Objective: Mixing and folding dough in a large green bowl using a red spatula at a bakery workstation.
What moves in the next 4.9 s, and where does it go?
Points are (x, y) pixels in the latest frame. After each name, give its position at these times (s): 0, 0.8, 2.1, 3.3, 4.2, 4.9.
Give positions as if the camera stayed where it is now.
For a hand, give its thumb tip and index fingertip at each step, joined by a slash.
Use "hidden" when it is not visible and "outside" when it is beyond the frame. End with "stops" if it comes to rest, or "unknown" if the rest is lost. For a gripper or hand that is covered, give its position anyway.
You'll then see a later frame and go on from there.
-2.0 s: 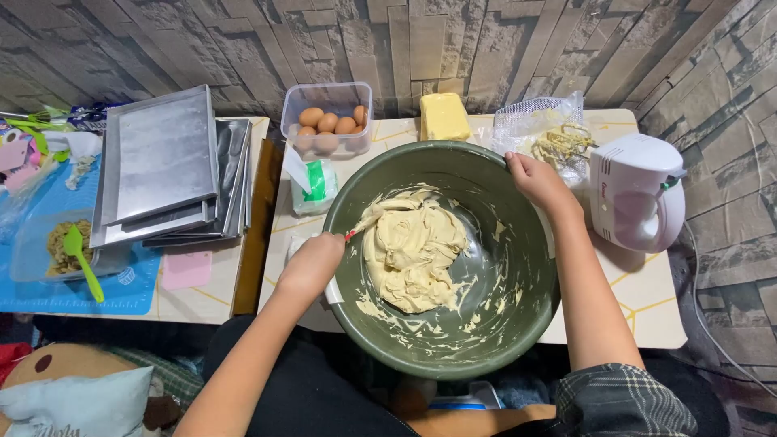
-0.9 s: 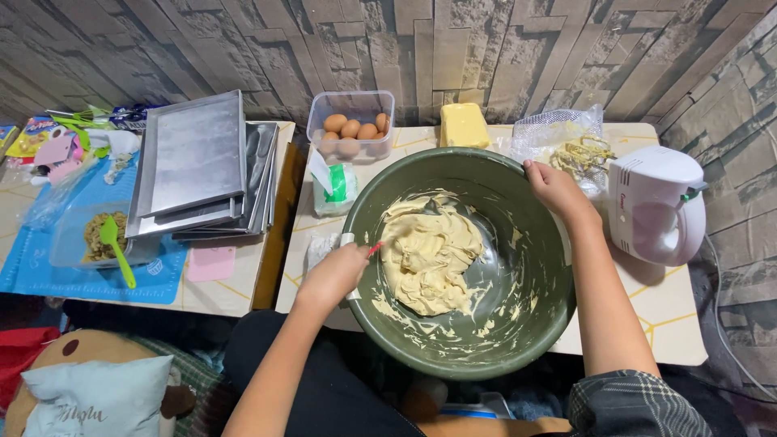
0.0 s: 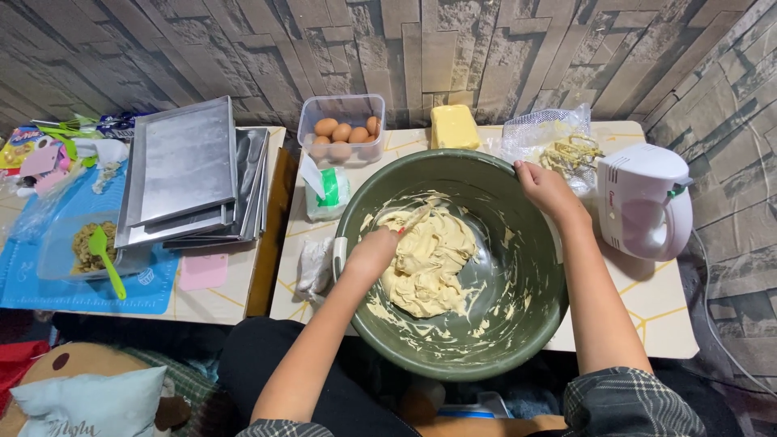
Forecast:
red spatula: (402, 229) (363, 231) (412, 208) (378, 270) (398, 236) (390, 268)
left hand: (387, 248)/(389, 250) (350, 249)/(345, 249) (395, 219)/(397, 224) (342, 284)/(364, 271) (382, 248)/(389, 245) (380, 279)/(376, 286)
right hand: (514, 163)/(511, 173) (516, 164)/(518, 180) (515, 165)/(523, 189) (520, 165)/(524, 190) (520, 164)/(519, 184) (511, 170)/(515, 194)

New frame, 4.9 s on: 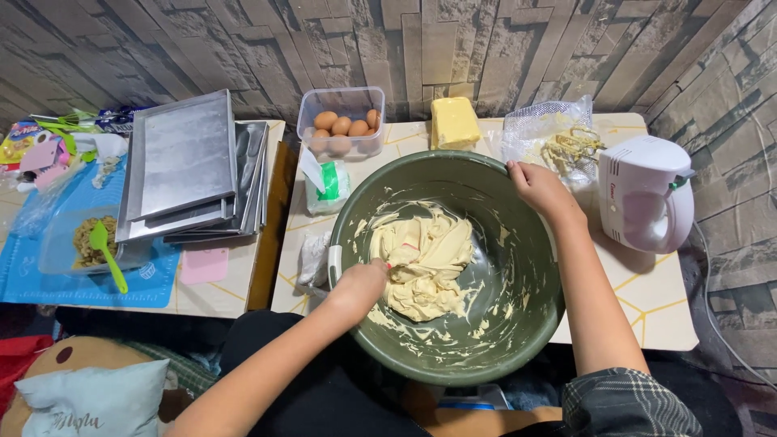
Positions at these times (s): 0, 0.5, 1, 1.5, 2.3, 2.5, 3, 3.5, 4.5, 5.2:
red spatula: (390, 263) (368, 275) (379, 261) (376, 252) (373, 276) (372, 273) (377, 268) (428, 242) (441, 239) (456, 214)
left hand: (379, 274)/(376, 281) (346, 285)/(351, 287) (356, 269)/(366, 266) (351, 263)/(360, 260) (358, 285)/(356, 288) (359, 281)/(357, 284) (363, 280)/(363, 283) (408, 253)/(410, 255) (431, 244)/(428, 243) (442, 219)/(439, 217)

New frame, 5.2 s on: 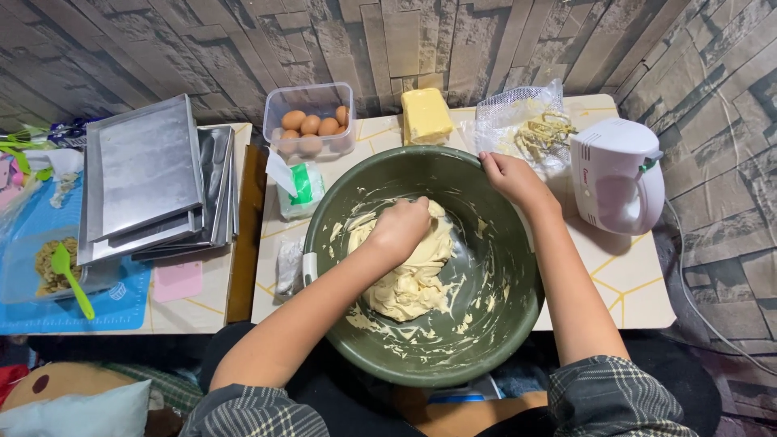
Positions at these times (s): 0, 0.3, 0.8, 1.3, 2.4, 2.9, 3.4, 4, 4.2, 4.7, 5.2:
red spatula: (433, 210) (442, 213) (428, 220) (400, 222) (391, 256) (393, 223) (399, 200) (432, 209) (438, 212) (455, 220) (443, 234)
pale yellow dough: (408, 272) (409, 272) (398, 263) (406, 270) (405, 264) (406, 267) (401, 263) (407, 266) (407, 268) (405, 272) (393, 254)
left hand: (420, 216)/(417, 214) (431, 216)/(428, 217) (443, 238)/(449, 235) (421, 233)/(420, 233) (383, 269)/(381, 271) (371, 234)/(376, 238) (375, 210)/(378, 206) (417, 205)/(419, 213) (426, 217)/(428, 226) (446, 228)/(441, 236) (434, 248)/(434, 250)
right hand: (482, 156)/(486, 178) (479, 154)/(483, 176) (480, 155)/(481, 173) (482, 153)/(479, 170) (484, 153)/(483, 173) (485, 152)/(484, 166) (484, 151)/(482, 162) stops

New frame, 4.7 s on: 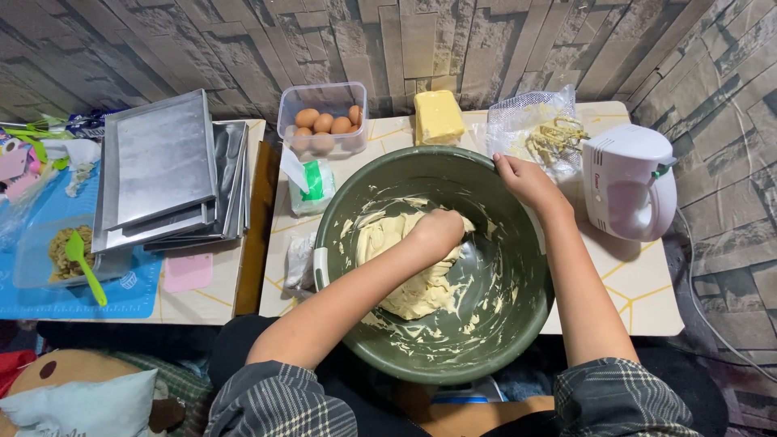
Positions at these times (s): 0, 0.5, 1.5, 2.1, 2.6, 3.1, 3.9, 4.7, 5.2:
red spatula: (464, 225) (452, 238) (419, 254) (402, 218) (382, 204) (399, 200) (432, 216) (415, 248) (406, 264)
pale yellow dough: (413, 274) (401, 256) (411, 257) stops
left hand: (455, 232)/(450, 239) (443, 251)/(443, 254) (411, 271)/(411, 271) (377, 234)/(381, 236) (357, 212)/(364, 215) (373, 208)/(383, 211) (428, 219)/(423, 219) (406, 262)/(405, 261) (395, 285)/(395, 283)

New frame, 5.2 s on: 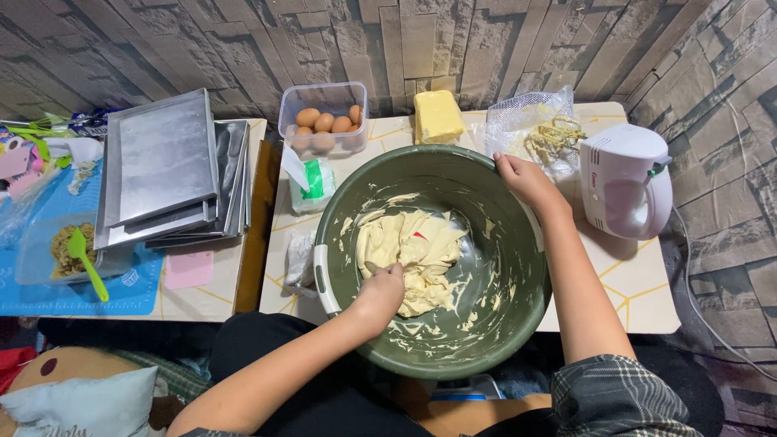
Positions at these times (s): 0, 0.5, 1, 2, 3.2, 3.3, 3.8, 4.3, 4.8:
red spatula: (404, 262) (371, 284) (357, 283) (436, 263) (442, 263) (458, 267) (476, 279) (437, 293) (427, 300)
pale yellow dough: (410, 260) (410, 264) (386, 277) stops
crumpled white tissue: hidden hidden (301, 337) hidden (403, 311) (413, 314) (369, 291) (395, 266) (394, 265)
left hand: (393, 283)/(393, 281) (353, 299)/(355, 299) (327, 323)/(342, 296) (419, 296)/(430, 275) (427, 294)/(431, 284) (436, 303)/(440, 291) (346, 253)/(362, 238) (369, 253)/(365, 240) (372, 255)/(362, 243)
right hand: (497, 154)/(493, 165) (498, 154)/(494, 162) (507, 150)/(497, 140) (449, 271)/(432, 260) (446, 279)/(421, 251) (444, 280)/(424, 245) (458, 290)/(433, 257) (417, 304)/(411, 329) (417, 314)/(427, 323)

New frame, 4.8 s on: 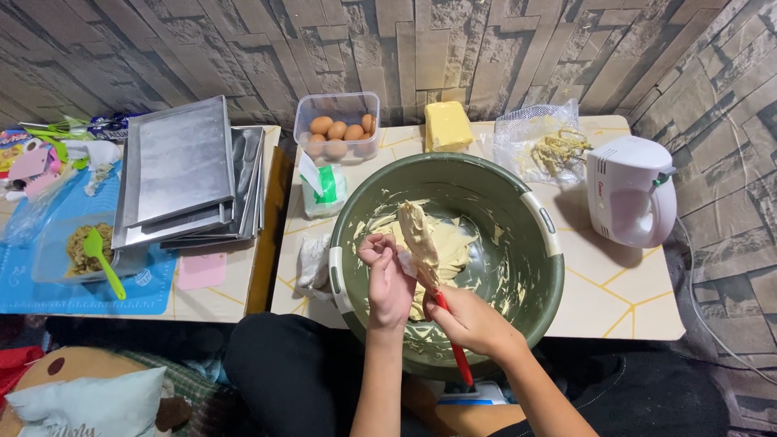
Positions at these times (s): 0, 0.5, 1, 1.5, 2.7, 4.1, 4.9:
red spatula: (438, 295) (443, 300) (447, 300) (454, 299) (496, 309) (437, 242) (470, 225)
pale yellow dough: (424, 257) (424, 257) (424, 257) (424, 257) (424, 257) (385, 243) (386, 243)
crumpled white tissue: (406, 262) (399, 261) (402, 264) (411, 266) (314, 229) hidden hidden
left hand: (386, 252)/(375, 241) (372, 244)/(377, 237) (384, 251)/(376, 248) (400, 270)/(395, 260) (319, 236)/(303, 230) (328, 241)/(336, 201) (315, 241)/(347, 197)
right hand: (429, 308)/(437, 317) (430, 311)/(422, 329) (433, 309)/(410, 268) (439, 306)/(416, 268) (482, 319)/(452, 298) (440, 250)/(446, 246) (498, 246)/(482, 220)

